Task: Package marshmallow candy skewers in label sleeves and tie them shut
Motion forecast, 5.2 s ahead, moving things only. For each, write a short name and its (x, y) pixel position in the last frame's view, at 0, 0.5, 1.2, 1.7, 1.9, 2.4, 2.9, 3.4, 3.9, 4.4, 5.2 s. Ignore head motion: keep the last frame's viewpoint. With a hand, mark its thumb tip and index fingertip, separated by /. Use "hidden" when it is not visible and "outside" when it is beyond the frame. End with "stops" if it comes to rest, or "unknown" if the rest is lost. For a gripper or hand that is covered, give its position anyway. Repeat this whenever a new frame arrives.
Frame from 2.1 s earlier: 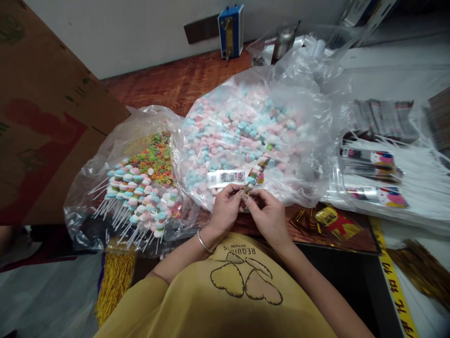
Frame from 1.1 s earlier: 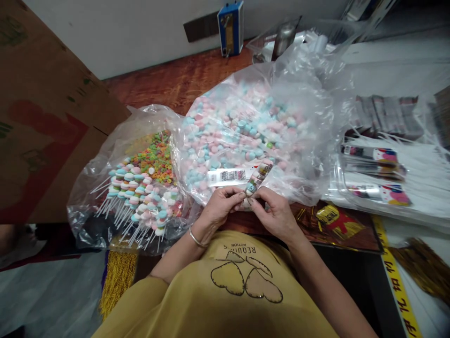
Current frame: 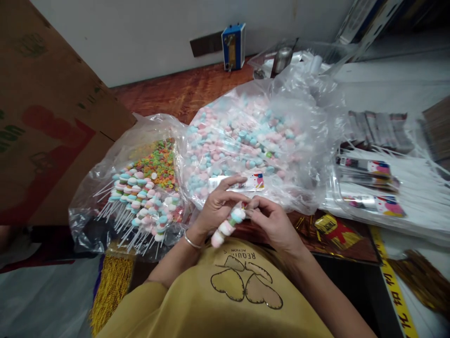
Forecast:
marshmallow skewer in printed sleeve: (228, 227) (248, 214) (169, 241) hidden hidden hidden hidden hidden hidden hidden hidden
clear printed label sleeve: (240, 182) (240, 182) (240, 182) (240, 182) (240, 182) (235, 178) (235, 178) (230, 193) (229, 200) (233, 203) (225, 202)
right hand: (248, 208)/(254, 212) (248, 218)/(245, 223) (204, 226)/(201, 220) (241, 183)/(240, 176) (249, 181)/(248, 170) (257, 171)/(250, 167) (247, 178)/(249, 173) (241, 196)/(243, 199) (238, 204)/(240, 203) (240, 202)/(246, 219) (237, 207)/(232, 204)

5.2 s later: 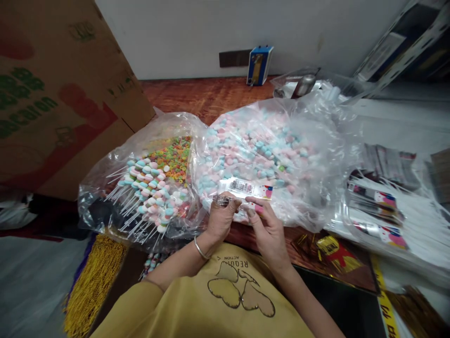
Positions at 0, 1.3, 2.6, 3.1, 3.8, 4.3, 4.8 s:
clear printed label sleeve: (238, 204) (232, 196) (113, 231) (127, 215) (171, 190) (194, 185) (198, 184)
pastel marshmallow skewer: hidden hidden hidden hidden (210, 190) (229, 192) (232, 193)
left hand: (241, 198)/(237, 205) (229, 185)/(228, 197) (79, 223)/(99, 232) (98, 208)/(114, 216) (162, 178)/(165, 189) (187, 172)/(188, 186) (191, 175)/(192, 185)
right hand: (249, 211)/(244, 207) (248, 215)/(241, 201) (116, 199)/(123, 201) (161, 178)/(164, 179) (235, 204)/(233, 203) (256, 211)/(253, 208) (258, 213)/(255, 209)

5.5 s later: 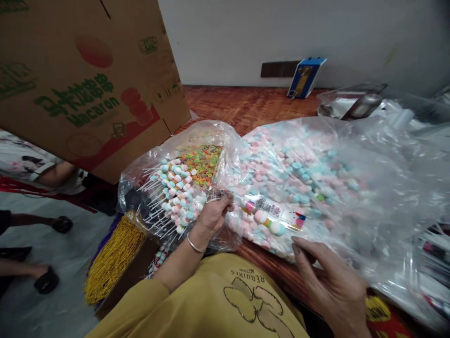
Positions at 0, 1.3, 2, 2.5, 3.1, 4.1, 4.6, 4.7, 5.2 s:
clear printed label sleeve: (231, 199) (243, 193) (250, 195) (253, 192) (266, 192) (272, 188) (278, 189) (272, 190) (272, 195)
pastel marshmallow skewer: (263, 218) (256, 212) (258, 210) (260, 206) (268, 199) (274, 192) (278, 193) (273, 194) (273, 198)
left hand: (233, 193)/(227, 195) (255, 182)/(256, 187) (259, 179)/(256, 182) (265, 181)/(262, 184) (282, 196)/(281, 201) (287, 213)/(289, 221) (283, 211)/(284, 215) (289, 217)/(280, 215) (286, 217)/(279, 221)
right hand: (297, 253)/(292, 245) (271, 237)/(267, 247) (270, 237)/(265, 233) (273, 233)/(269, 229) (278, 222)/(272, 228) (283, 230)/(277, 228) (286, 232)/(281, 231) (284, 232)/(279, 233) (284, 232)/(280, 218)

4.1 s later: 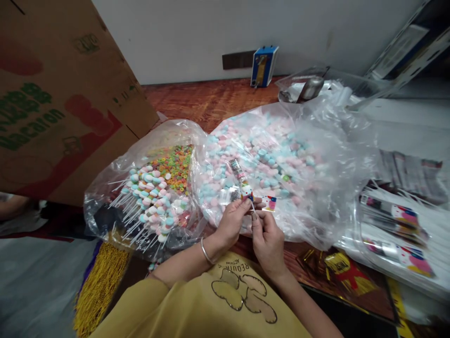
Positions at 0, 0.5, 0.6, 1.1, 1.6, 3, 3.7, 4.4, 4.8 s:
clear printed label sleeve: (240, 178) (244, 179) (240, 181) (241, 186) (238, 187) (259, 204) stops
pastel marshmallow skewer: (243, 182) (246, 182) (241, 184) (242, 189) (240, 190) (259, 208) (256, 205) stops
left hand: (254, 200)/(260, 206) (250, 199)/(253, 202) (256, 203)/(251, 203) (253, 204)/(251, 209) (254, 208)/(248, 206) (272, 231)/(264, 223) (266, 226)/(261, 221) (265, 225)/(261, 221) (261, 220)/(259, 221)
right hand: (255, 216)/(251, 215) (257, 217)/(253, 218) (256, 218)/(252, 220) (256, 218)/(252, 205) (256, 220)/(247, 214) (308, 273)/(302, 273) (302, 261)/(294, 263) (288, 257)/(285, 258) (291, 255)/(286, 259)

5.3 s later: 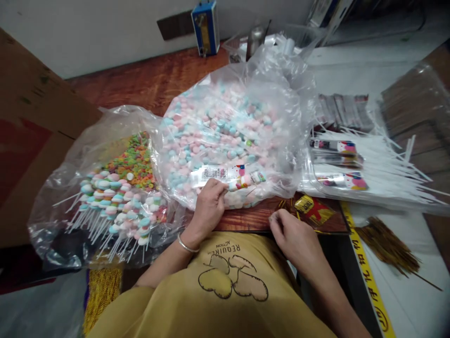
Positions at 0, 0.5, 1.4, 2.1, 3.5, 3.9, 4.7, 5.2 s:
clear printed label sleeve: (247, 180) (258, 185) (250, 168) (256, 174) (114, 235) hidden hidden hidden
pastel marshmallow skewer: (245, 181) (256, 186) (249, 171) (256, 174) (114, 235) hidden hidden hidden
gold twist tie: (272, 218) (242, 195) (241, 190) (239, 185) hidden hidden hidden hidden
left hand: (224, 190)/(232, 192) (234, 195)/(240, 188) (242, 189)/(240, 189) (239, 189)/(242, 189) (104, 250)/(125, 225) (131, 286)/(125, 297) (242, 205)/(248, 189) (213, 172)/(214, 176)
right hand: (272, 218)/(274, 226) (244, 199)/(244, 203) (246, 192)/(244, 201) (239, 193)/(241, 199) (183, 219)/(182, 214) (223, 179)/(224, 177) (238, 164)/(232, 162) (225, 179)/(227, 181)

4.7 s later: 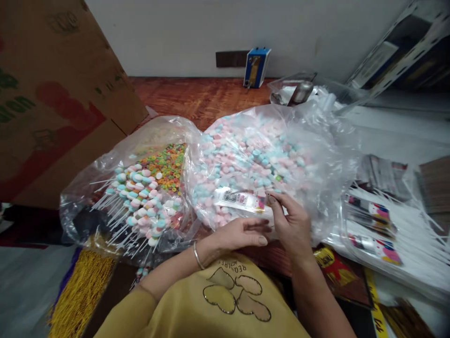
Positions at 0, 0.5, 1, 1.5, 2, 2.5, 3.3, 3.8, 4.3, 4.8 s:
clear printed label sleeve: (243, 201) (243, 202) (242, 204) (242, 205) (239, 205) (240, 205) (237, 205) (237, 204) (238, 204) (173, 218)
left hand: (270, 242)/(274, 225) (247, 200)/(243, 202) (245, 200)/(233, 207) (241, 198)/(234, 203) (235, 199)/(231, 204) (242, 200)/(237, 201) (243, 201)/(235, 202) (244, 200)/(240, 201) (236, 191)/(236, 199) (152, 202)/(160, 211)
right hand: (271, 199)/(264, 194) (255, 210)/(254, 211) (257, 207)/(260, 223) (263, 207)/(257, 219) (255, 220)/(252, 212) (258, 214)/(252, 213) (246, 217)/(244, 212) (245, 218)/(242, 210) (252, 224)/(250, 214) (215, 222)/(209, 212)

